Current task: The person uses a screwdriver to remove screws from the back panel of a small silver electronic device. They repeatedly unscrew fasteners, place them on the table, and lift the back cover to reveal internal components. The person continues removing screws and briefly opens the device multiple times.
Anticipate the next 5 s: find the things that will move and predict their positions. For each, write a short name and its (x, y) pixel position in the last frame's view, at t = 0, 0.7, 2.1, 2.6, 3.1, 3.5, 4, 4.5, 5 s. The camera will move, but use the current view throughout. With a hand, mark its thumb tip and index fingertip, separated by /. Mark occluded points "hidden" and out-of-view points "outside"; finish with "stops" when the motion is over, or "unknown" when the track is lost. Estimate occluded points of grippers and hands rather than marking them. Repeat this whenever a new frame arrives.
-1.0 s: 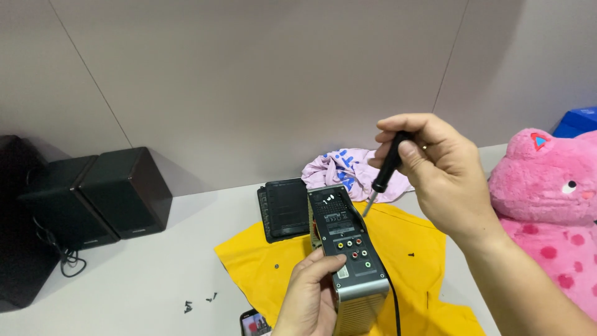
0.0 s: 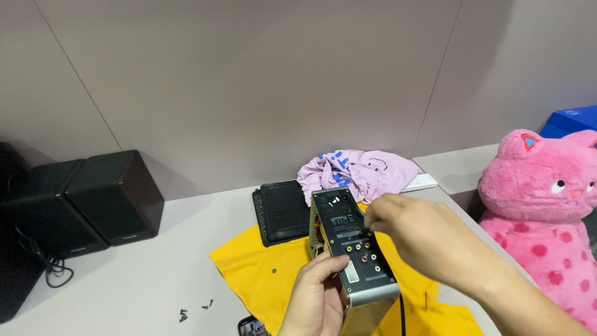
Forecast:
small silver electronic device: (354, 254) (350, 252) (350, 268) (355, 290) (357, 279) (355, 276) (353, 276) (350, 277) (355, 274)
black-handled screwdriver: hidden (425, 203) (443, 222) (466, 302) (425, 283) (412, 271) (407, 266) (389, 257) (385, 257)
left hand: (347, 258)/(351, 246) (340, 252)/(345, 241) (353, 306)/(356, 274) outside/(362, 304) (360, 315)/(358, 277) (358, 309)/(357, 275) (355, 305)/(353, 273) (351, 300)/(349, 271) (358, 297)/(356, 269)
right hand: (384, 223)/(376, 229) (425, 188)/(423, 170) (455, 206)/(464, 189) (496, 303)/(510, 266) (436, 280)/(448, 257) (418, 268)/(428, 243) (410, 264)/(421, 239) (388, 249)/(400, 228) (374, 246)/(389, 230)

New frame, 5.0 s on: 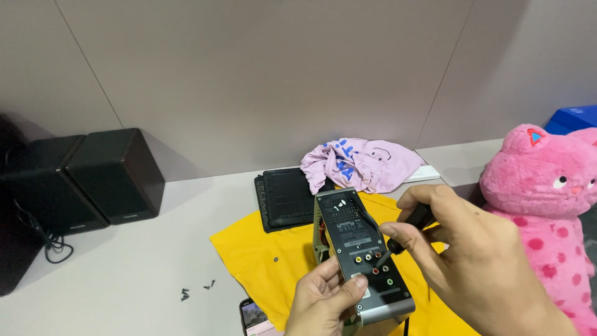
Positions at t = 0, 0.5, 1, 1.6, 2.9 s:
black-handled screwdriver: (402, 239) (404, 226) (413, 226) stops
left hand: (366, 280)/(363, 253) (370, 276)/(367, 250) (363, 266)/(368, 246) (362, 265)/(367, 247) (365, 261)/(375, 247)
right hand: (391, 228)/(407, 213) (393, 223)/(391, 187) (426, 208)/(408, 181) (430, 204)/(419, 173) (431, 202)/(415, 185)

